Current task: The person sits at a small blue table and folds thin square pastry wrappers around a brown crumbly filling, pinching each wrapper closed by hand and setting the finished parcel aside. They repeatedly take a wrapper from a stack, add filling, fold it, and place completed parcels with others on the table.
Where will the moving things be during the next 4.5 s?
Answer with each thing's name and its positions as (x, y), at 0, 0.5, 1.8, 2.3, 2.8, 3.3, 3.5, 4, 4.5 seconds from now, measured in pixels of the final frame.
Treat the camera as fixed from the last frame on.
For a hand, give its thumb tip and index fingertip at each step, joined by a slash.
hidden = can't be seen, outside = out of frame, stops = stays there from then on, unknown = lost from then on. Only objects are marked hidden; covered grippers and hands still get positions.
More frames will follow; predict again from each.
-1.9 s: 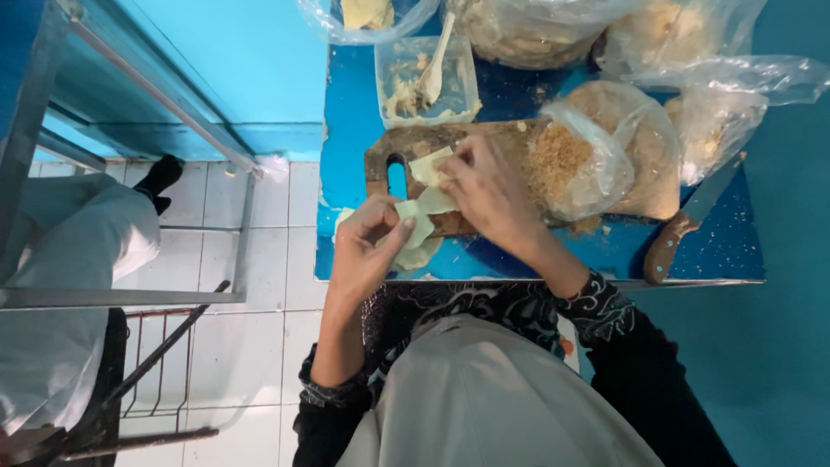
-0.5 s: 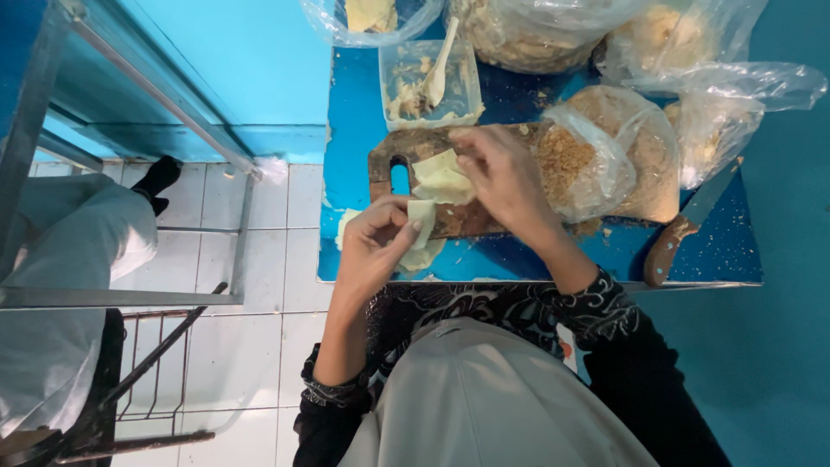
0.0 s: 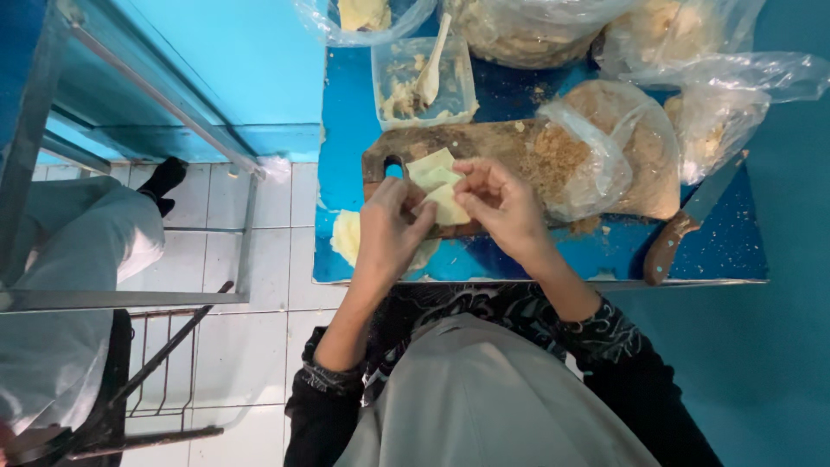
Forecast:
thin pale pastry wrapper: (446, 205) (446, 195) stops
left hand: (431, 204)/(418, 203) (436, 199)/(428, 205) (447, 202)/(445, 189) (445, 204)/(447, 179) (453, 216)/(450, 209) (438, 208)/(439, 205) (431, 212)/(437, 201) (419, 212)/(409, 203) (428, 205)/(414, 200)
right hand: (459, 196)/(456, 168) (459, 190)/(459, 160) (439, 135)/(434, 116) (454, 141)/(446, 124) (490, 177)/(450, 150) (548, 193)/(521, 152) (583, 166)/(566, 124) (542, 208)/(526, 172) (517, 191)/(520, 153)

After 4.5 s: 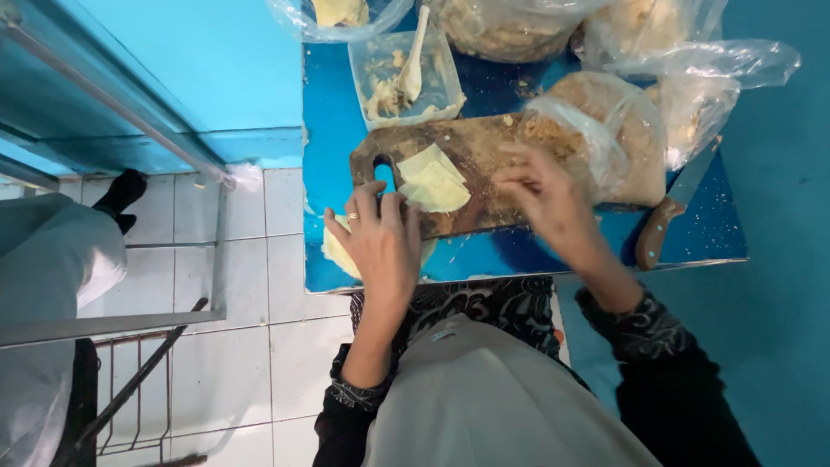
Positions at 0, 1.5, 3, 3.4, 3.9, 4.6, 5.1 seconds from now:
left hand: (414, 205)/(400, 201) (426, 202)/(422, 188) (430, 209)/(422, 208) (433, 204)/(427, 200) (431, 192)/(424, 189) (425, 194)/(421, 189) (422, 186)/(420, 179)
right hand: (503, 186)/(504, 149) (465, 205)/(473, 189) (468, 203)/(478, 197) (460, 207)/(459, 197) (452, 204)/(461, 194) (451, 199)/(460, 186) (444, 185)/(447, 174)

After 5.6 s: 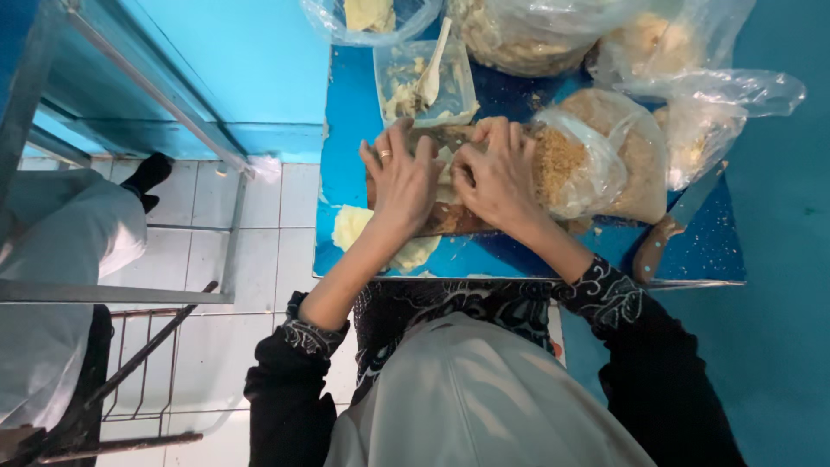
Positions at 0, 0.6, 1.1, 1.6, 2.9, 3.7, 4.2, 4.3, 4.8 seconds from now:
thin pale pastry wrapper: (445, 162) (447, 165) (464, 140) hidden hidden hidden hidden hidden hidden
left hand: (437, 164)/(429, 148) (439, 216)/(435, 202) (447, 210)/(438, 191) (413, 192)/(402, 183) (431, 196)/(430, 192) (428, 205)/(431, 197) (441, 181)/(430, 177) (442, 179)/(433, 168) (438, 181)/(432, 176)
right hand: (457, 171)/(463, 166) (446, 158)/(459, 148) (475, 140)/(468, 117) (576, 19)/(582, 9) (467, 200)/(476, 189) (462, 201)/(457, 189) (453, 182)/(462, 174) (457, 177)/(464, 164) (457, 180)/(466, 173)

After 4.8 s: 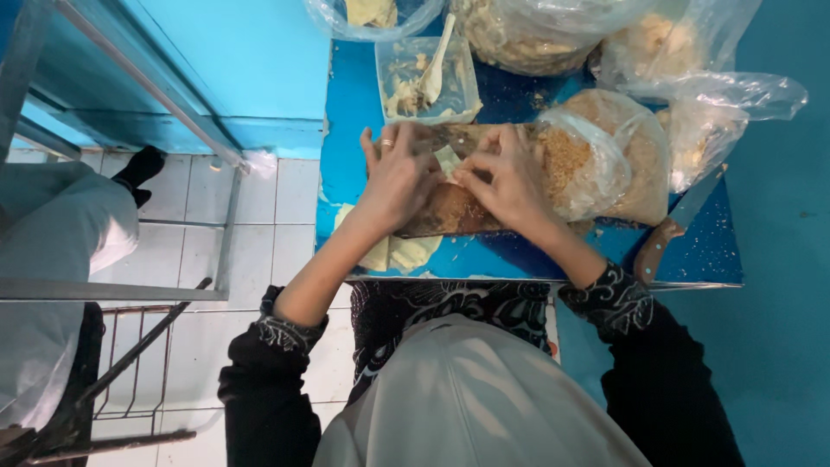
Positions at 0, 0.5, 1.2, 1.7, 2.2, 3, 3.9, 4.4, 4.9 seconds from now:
thin pale pastry wrapper: (449, 175) (450, 175) (448, 177) (448, 167) (451, 153) hidden hidden hidden hidden
left hand: (437, 179)/(431, 174) (432, 180)/(431, 171) (439, 166)/(432, 152) (438, 169)/(433, 162) (424, 182)/(426, 173) (431, 196)/(437, 182) (417, 176)/(409, 171) (417, 171)/(411, 166) (432, 167)/(427, 158)
right hand: (457, 179)/(466, 171) (458, 186)/(461, 175) (458, 188)/(462, 174) (451, 175)/(456, 164) (452, 133)/(462, 123) unknown

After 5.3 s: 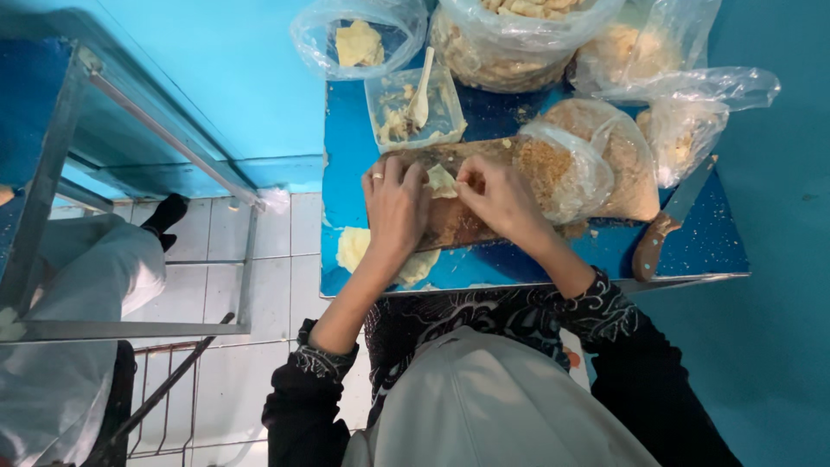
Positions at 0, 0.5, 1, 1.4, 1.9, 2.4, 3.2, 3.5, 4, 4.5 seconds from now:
stack of pale yellow wrappers: (353, 249) (353, 249) (353, 249) (353, 249) (353, 249) (353, 249) (353, 249) (369, 255) (381, 220) (493, 186)
left hand: (425, 187)/(423, 175) (413, 189)/(416, 175) (421, 186)/(422, 177) (422, 186)/(424, 175) (418, 184)/(422, 170) (422, 178)/(413, 171) (373, 228)/(354, 205) (377, 248)/(362, 219) (376, 232)/(367, 217) (384, 226)/(378, 214)
right hand: (457, 187)/(462, 181) (442, 207)/(440, 187) (442, 184)/(448, 175) (443, 188)/(449, 176) (443, 181)/(446, 168) (446, 171)/(448, 162) (433, 176)/(440, 169) unknown

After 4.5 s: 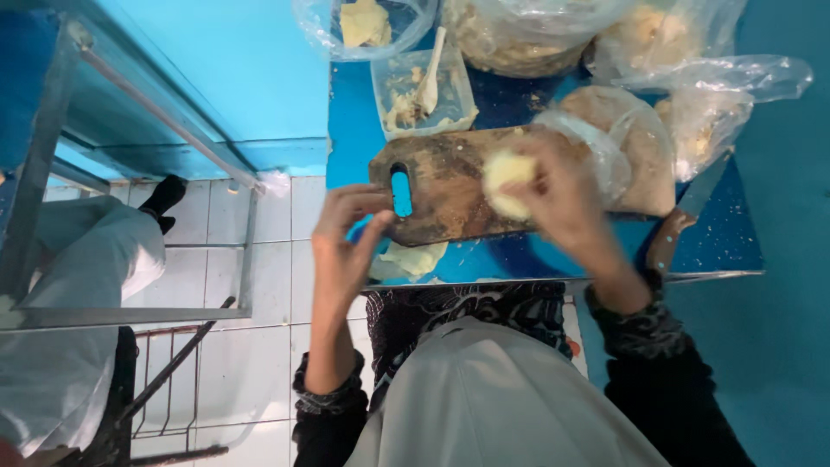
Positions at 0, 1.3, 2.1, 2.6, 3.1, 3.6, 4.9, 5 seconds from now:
stack of pale yellow wrappers: (510, 183) (445, 204) (440, 210) (444, 222) (379, 231) (433, 221) (427, 239) (427, 234)
thin pale pastry wrapper: hidden hidden hidden (458, 225) (491, 186) (441, 205) (446, 190) (450, 191)
left hand: (389, 215)/(383, 202) (443, 212)/(437, 220) (445, 226)/(440, 222) (449, 232)/(443, 227) (369, 229)/(368, 214) (437, 232)/(429, 232) (406, 237)/(407, 235) (407, 239)/(406, 235)
right hand: (501, 189)/(506, 144) (468, 209)/(461, 205) (453, 242)/(461, 233) (466, 225)/(462, 217) (514, 183)/(504, 181) (452, 235)/(453, 224) (468, 210)/(469, 185) (470, 213)/(472, 190)

